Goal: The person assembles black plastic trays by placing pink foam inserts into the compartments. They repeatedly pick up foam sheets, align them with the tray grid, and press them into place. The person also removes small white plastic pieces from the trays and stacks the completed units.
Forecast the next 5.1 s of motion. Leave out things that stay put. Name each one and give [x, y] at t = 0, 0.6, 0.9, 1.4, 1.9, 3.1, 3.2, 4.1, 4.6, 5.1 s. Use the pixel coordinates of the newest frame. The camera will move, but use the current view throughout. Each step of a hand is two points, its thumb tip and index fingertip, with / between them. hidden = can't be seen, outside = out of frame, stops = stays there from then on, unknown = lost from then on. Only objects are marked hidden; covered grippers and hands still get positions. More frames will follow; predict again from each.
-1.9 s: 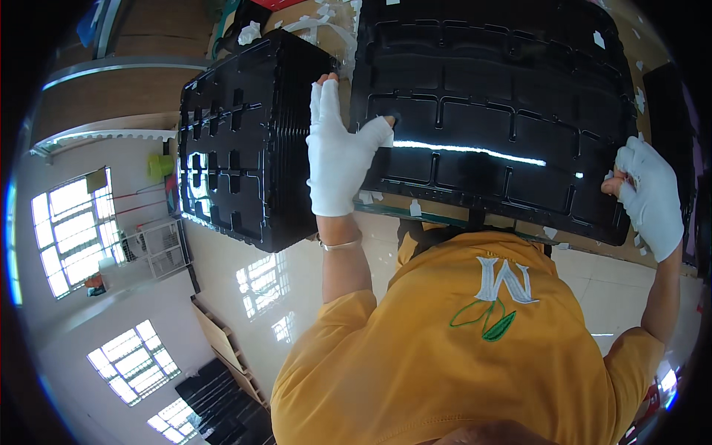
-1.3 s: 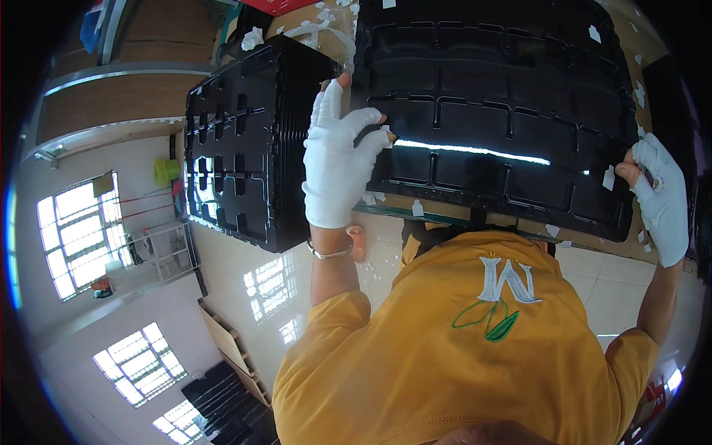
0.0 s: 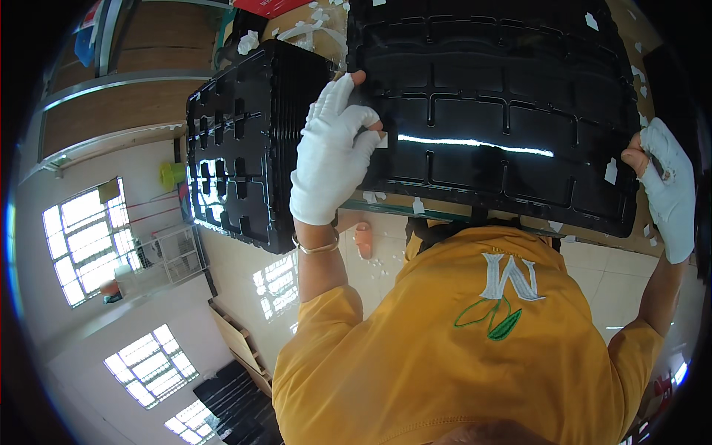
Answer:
small white tape backing tab: [379, 2] [379, 2] [379, 2] [379, 2] [379, 2] [377, 3] [377, 3] [338, 2] hidden hidden
left hand: [368, 132]/[371, 119] [356, 158]/[358, 144] [367, 133]/[370, 123] [357, 155]/[360, 147] [343, 4]/outside outside outside outside outside [568, 9]/[565, 6]
right hand: [626, 151]/[637, 152] [630, 160]/[640, 159] [626, 155]/[634, 154] [628, 165]/[636, 165] [627, 157]/[639, 156] [628, 154]/[635, 154] [628, 153]/[635, 153] [637, 172]/[643, 174] [648, 56]/[647, 53] [625, 51]/[622, 53]

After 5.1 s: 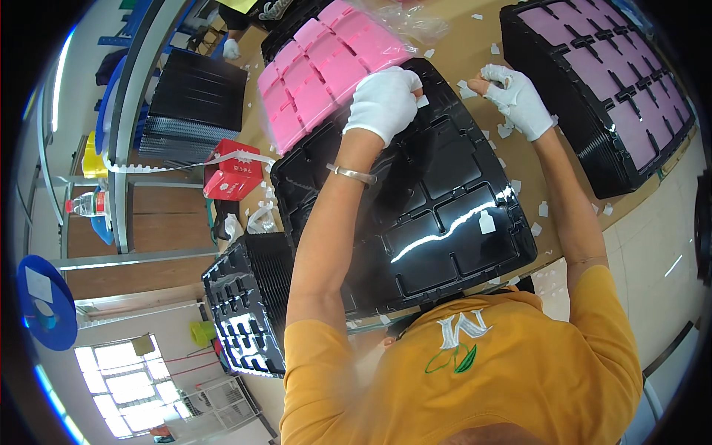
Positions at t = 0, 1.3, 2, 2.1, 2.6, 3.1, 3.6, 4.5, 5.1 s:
left hand: [411, 95]/[411, 91] [400, 90]/[400, 85] [469, 221]/[471, 214] [472, 221]/[471, 215] [468, 225]/[474, 215] [468, 217]/[472, 211] [468, 239]/[480, 232] [297, 133]/[288, 115] [292, 131]/[289, 125]
right hand: [471, 83]/[476, 82] [480, 82]/[486, 84] [480, 86]/[488, 91] [479, 85]/[488, 88] [483, 83]/[490, 83] [483, 81]/[492, 82] [483, 83]/[490, 83] [422, 39]/[414, 31] [393, 43]/[394, 37]

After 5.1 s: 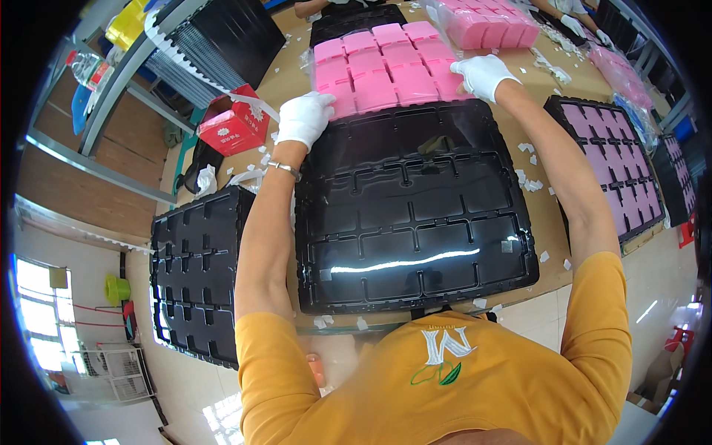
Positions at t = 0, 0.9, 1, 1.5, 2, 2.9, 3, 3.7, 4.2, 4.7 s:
stack of pink foam sheets in plastic wrap: [387, 71] [402, 68] [406, 67] [402, 69] [403, 64] [408, 60] [420, 61] [430, 63] [381, 74] [374, 65]
left hand: [332, 107]/[329, 100] [347, 96]/[343, 102] [350, 95]/[348, 102] [334, 97]/[336, 104] [361, 97]/[360, 106] [452, 99]/[447, 104] [471, 100]/[461, 105] [362, 78]/[361, 84] [311, 125]/[313, 124] [365, 106]/[366, 112]
right hand: [460, 80]/[460, 76] [478, 59]/[484, 61] [481, 56]/[487, 59] [478, 67]/[480, 70] [474, 31]/[477, 24] [465, 39]/[463, 50] [476, 45]/[475, 55] [490, 76]/[486, 85] [437, 63]/[436, 64] [445, 28]/[452, 36]

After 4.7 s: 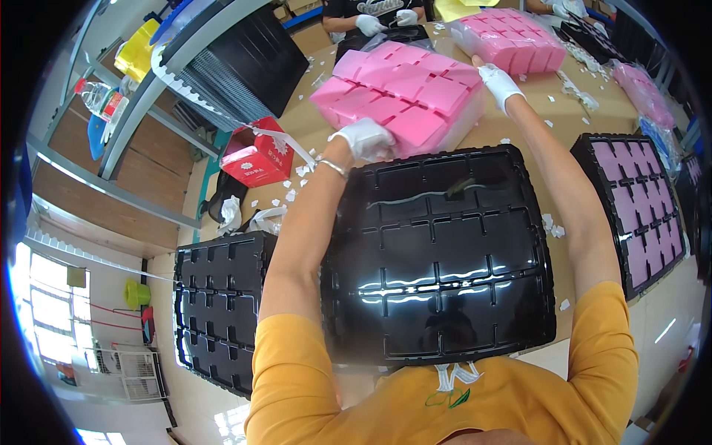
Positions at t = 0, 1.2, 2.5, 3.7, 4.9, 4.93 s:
stack of pink foam sheets in plastic wrap: [400, 98] [421, 112] [399, 117] stops
pink foam sheet with cross cutouts: hidden [419, 83] [401, 101] [395, 98] [420, 208] [421, 210]
left hand: [392, 144]/[393, 149] [354, 121]/[360, 132] [344, 144]/[339, 126] [347, 129]/[331, 92] [339, 248]/[348, 233] [340, 251]/[348, 237]
right hand: [473, 56]/[480, 63] [466, 84]/[461, 85] [468, 89]/[463, 65] [467, 119]/[448, 88] [526, 219]/[513, 184] [528, 216]/[515, 185]

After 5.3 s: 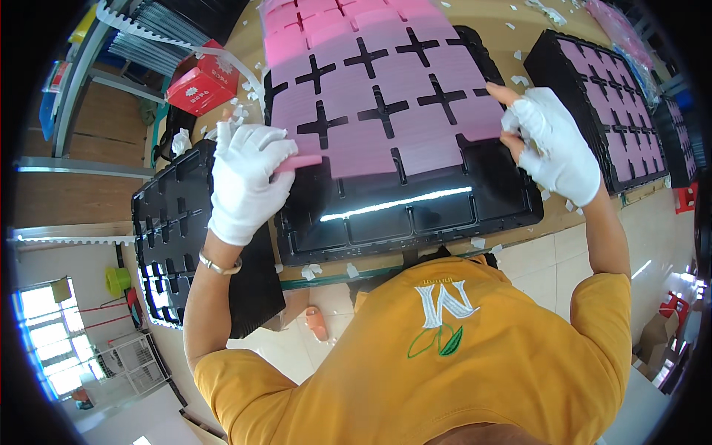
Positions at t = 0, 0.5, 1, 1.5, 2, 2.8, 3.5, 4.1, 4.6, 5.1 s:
pink foam sheet with cross cutouts: [378, 98] [389, 135] [392, 145] [393, 149] [391, 149] [394, 150] [395, 140] [398, 140] [393, 135] [399, 131]
left hand: [283, 166]/[290, 149] [291, 226]/[299, 213] [291, 243]/[302, 228] [312, 254]/[302, 248] [369, 251]/[329, 200] [356, 249]/[312, 213] [317, 97]/[301, 72] [305, 105]/[289, 90] [243, 129]/[238, 126] [267, 161]/[267, 152]
right hand: [516, 136]/[489, 92] [524, 193]/[504, 149] [523, 211]/[501, 173] [515, 228]/[500, 193] [498, 243]/[496, 179] [491, 254]/[495, 176] [441, 78]/[446, 46] [451, 67]/[466, 42] [503, 73]/[503, 58] [524, 116]/[520, 109]

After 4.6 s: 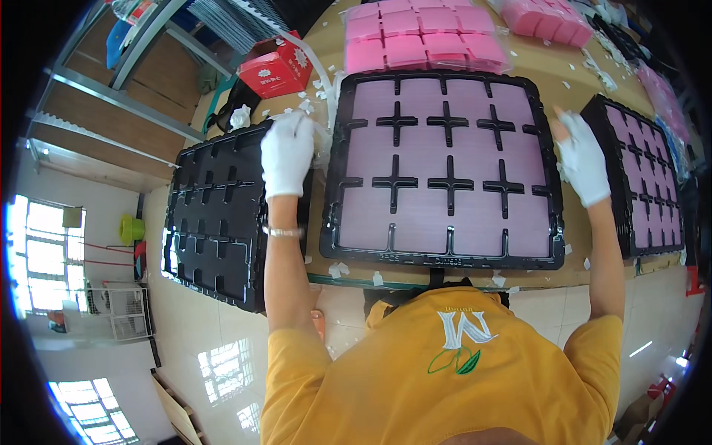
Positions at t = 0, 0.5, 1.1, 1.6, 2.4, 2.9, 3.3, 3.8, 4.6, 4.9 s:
black plastic tray: [447, 167] [459, 162] [633, 169] [634, 181] [635, 171] [648, 177] stops
pink foam sheet with cross cutouts: [447, 165] [455, 161] [628, 165] [634, 181] [636, 171] [650, 176] stops
long white strip of adhesive tabs: [278, 28] [278, 28] [278, 28] [278, 28] [278, 28] [278, 28] [256, 17] [248, 39] [249, 63] [243, 68]
small white adhesive tab: hidden hidden hidden hidden hidden hidden hidden [291, 39] [380, 89] [379, 101]
left hand: [314, 120]/[308, 116] [329, 156]/[329, 148] [572, 126]/[562, 122] [616, 172]/[609, 168] [539, 115]/[526, 97] [285, 37]/[263, 21] [291, 52]/[280, 41] [295, 65]/[271, 51] [278, 66]/[273, 54] [266, 62]/[270, 53]
right hand: [554, 130]/[557, 116] [565, 173]/[562, 166] [681, 184]/[679, 186] [679, 200]/[678, 200] [647, 114]/[648, 102] [527, 76]/[516, 57] [390, 37]/[387, 29] [284, 45]/[293, 44] [378, 83]/[377, 82] [380, 102]/[382, 91]

